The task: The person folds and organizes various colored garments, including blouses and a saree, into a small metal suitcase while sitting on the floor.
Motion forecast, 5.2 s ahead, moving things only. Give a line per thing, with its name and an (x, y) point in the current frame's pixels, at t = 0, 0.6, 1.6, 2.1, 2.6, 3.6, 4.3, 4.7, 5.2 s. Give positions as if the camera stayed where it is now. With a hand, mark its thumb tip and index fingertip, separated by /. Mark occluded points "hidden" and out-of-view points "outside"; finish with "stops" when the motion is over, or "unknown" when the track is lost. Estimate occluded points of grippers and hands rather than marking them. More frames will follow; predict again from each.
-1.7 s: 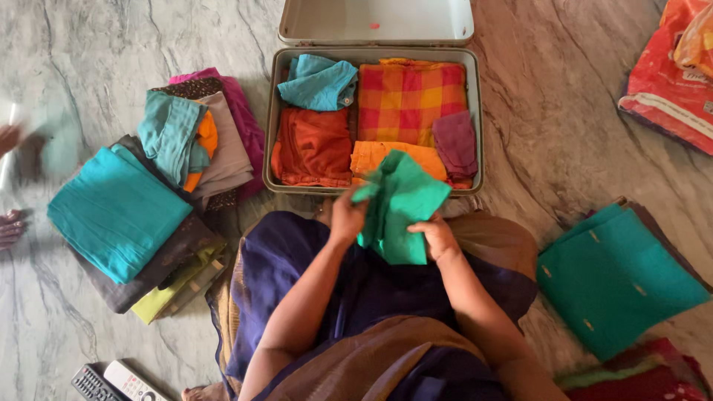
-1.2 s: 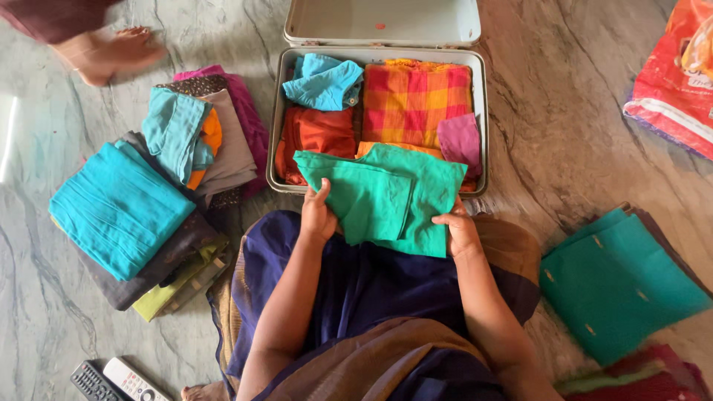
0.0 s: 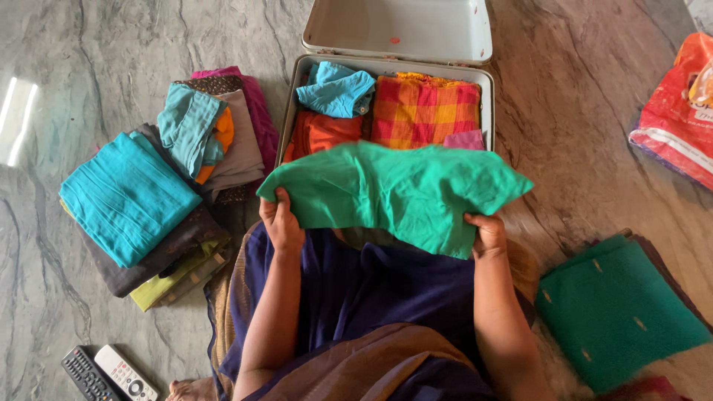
green blouse: (396, 195) (387, 200) (414, 200) (403, 211) (414, 197) (400, 221) (514, 104) (439, 102) (435, 102)
left hand: (282, 188)/(285, 178) (300, 192)/(295, 173) (373, 191)/(350, 173) (372, 186)/(361, 176) (440, 249)/(437, 207) (400, 201)/(386, 177) (380, 207)/(371, 183) (381, 207)/(373, 185) (381, 209)/(377, 186)
right hand: (466, 215)/(464, 188) (447, 217)/(447, 195) (426, 210)/(448, 186) (428, 216)/(429, 195) (446, 213)/(428, 202) (430, 228)/(414, 210) (500, 139)/(514, 123) (413, 143)/(423, 119) (403, 176)/(415, 156)

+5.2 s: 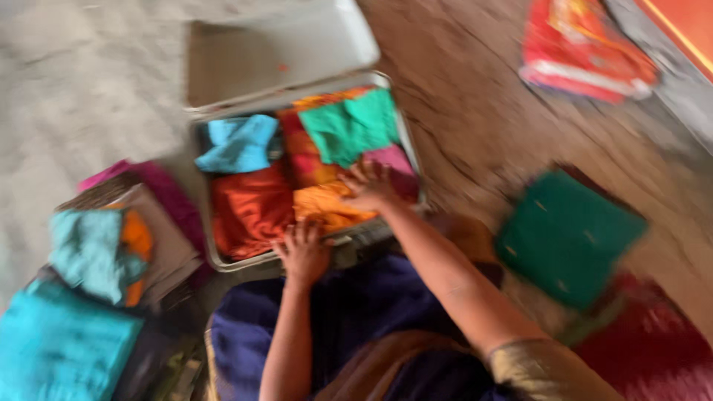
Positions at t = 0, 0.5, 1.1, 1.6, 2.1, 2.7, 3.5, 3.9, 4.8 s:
teal saree with gold border: (570, 236) (570, 236) (562, 216) (436, 189) (209, 360) (300, 270) (297, 269) (303, 260) (363, 229)
left hand: (331, 241)/(317, 221) (312, 239)/(297, 215) (314, 237)/(292, 212) (317, 248)/(326, 238) (185, 343)/(214, 313) (220, 271)/(242, 253) (265, 272)/(242, 244) (267, 274)/(246, 244) (251, 280)/(237, 251)
right hand: (339, 198)/(343, 172) (477, 230)/(503, 200) (512, 233)/(525, 223) (465, 225)/(469, 222) (297, 282)/(279, 240) (357, 230)/(363, 189) (289, 340)/(276, 303) (293, 284)/(274, 274) (489, 195)/(491, 152)

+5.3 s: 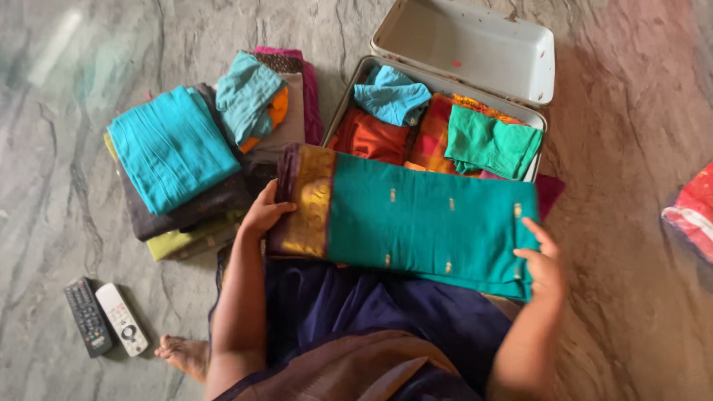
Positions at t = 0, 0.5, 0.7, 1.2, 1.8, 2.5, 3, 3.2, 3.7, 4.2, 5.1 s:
teal saree with gold border: (412, 218) (400, 212) (397, 210) (400, 211) (405, 216) (413, 208) (410, 213) (410, 214) (407, 210) (404, 211) (400, 213)
left hand: (295, 206)/(291, 178) (386, 211)/(375, 180) (415, 211)/(413, 184) (371, 171)/(357, 148) (312, 164)/(294, 138) (412, 205)/(412, 181) (328, 169)/(318, 145) (323, 170)/(313, 144) (404, 238)/(394, 199) (323, 201)/(306, 170) (343, 170)/(332, 143)
right hand: (519, 255)/(528, 221) (442, 217)/(452, 200) (414, 208)/(419, 186) (445, 189)/(461, 173) (463, 192)/(477, 179) (420, 201)/(426, 184) (461, 190)/(476, 177) (473, 198)/(487, 183) (419, 224)/(433, 201) (469, 222)/(486, 205) (436, 193)/(451, 174)

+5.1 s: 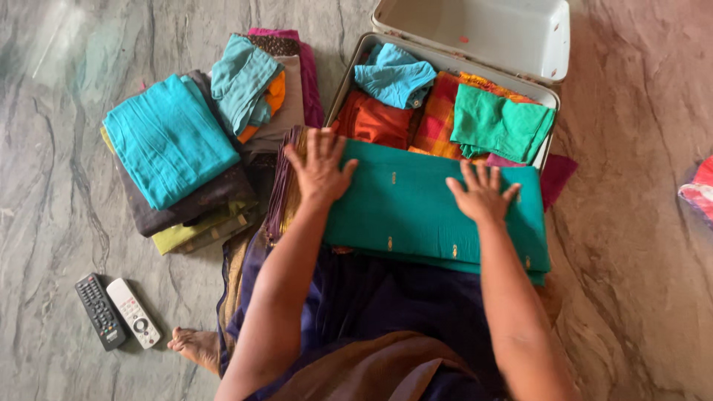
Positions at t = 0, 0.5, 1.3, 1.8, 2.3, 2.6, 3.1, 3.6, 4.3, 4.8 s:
teal saree with gold border: (414, 204) (411, 207) (411, 197) (409, 200) (416, 209) (417, 210) (521, 197) (413, 198) (423, 199) (414, 212)
left hand: (354, 162)/(342, 136) (313, 176)/(296, 152) (413, 186)/(407, 159) (344, 158)/(323, 130) (309, 185)/(290, 172) (317, 192)/(300, 178) (362, 174)/(361, 166) (356, 177)/(359, 175) (377, 185)/(362, 180) (366, 213)/(356, 200)
right hand: (451, 182)/(467, 161) (496, 202)/(510, 186) (412, 197)/(412, 177) (467, 184)/(485, 167) (518, 234)/(519, 231) (516, 250)/(524, 225) (645, 235)/(696, 195) (348, 232)/(351, 206) (470, 196)/(495, 178) (469, 239)/(479, 218)

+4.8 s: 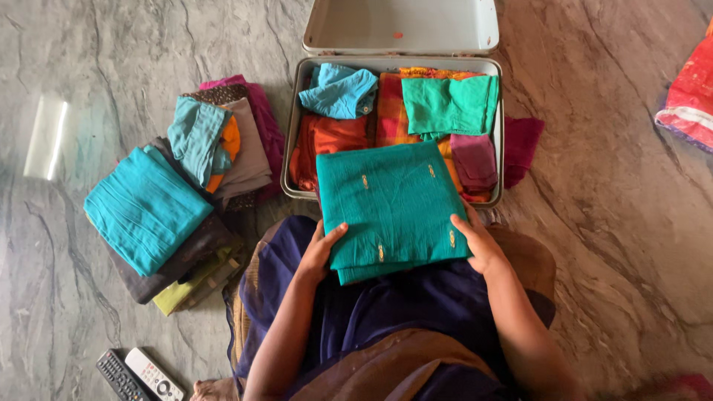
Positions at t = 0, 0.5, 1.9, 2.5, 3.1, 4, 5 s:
teal saree with gold border: (391, 209) (397, 196) (411, 120) (410, 133) (423, 94) (420, 102) (432, 108)
magenta blouse: (521, 148) (521, 148) (521, 148) (521, 148) (521, 148) (521, 148) (540, 142)
left hand: (344, 225)/(334, 215) (359, 223)/(329, 195) (399, 155)/(389, 123) (381, 146)/(364, 126) (410, 105)/(398, 78) (396, 169)/(383, 142) (390, 159)/(382, 148)
right hand: (449, 220)/(455, 196) (445, 226)/(456, 180) (418, 143)/(432, 119) (438, 128)/(455, 92) (436, 104)/(453, 80) (433, 147)/(438, 125) (565, 162)/(559, 141)

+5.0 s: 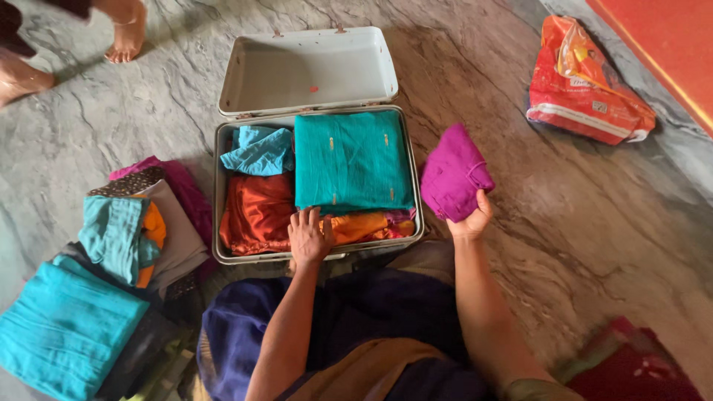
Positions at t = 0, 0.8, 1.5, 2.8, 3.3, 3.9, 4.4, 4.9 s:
magenta blouse: (455, 175) (339, 251) (342, 255) (327, 267) (325, 276) (318, 295) (296, 274) (303, 318)
left hand: (328, 218)/(319, 209) (314, 245)/(308, 240) (331, 264)/(318, 240) (336, 272)/(320, 247) (305, 273)/(305, 262) (279, 283)/(274, 268) (163, 314)/(162, 321) (122, 376)/(125, 382)
right hand: (479, 189)/(469, 171) (370, 251)/(373, 237) (335, 262)/(332, 253) (339, 266)/(332, 265) (347, 261)/(344, 255) (370, 238)/(366, 235) (422, 215)/(420, 211) (455, 211)/(464, 208)

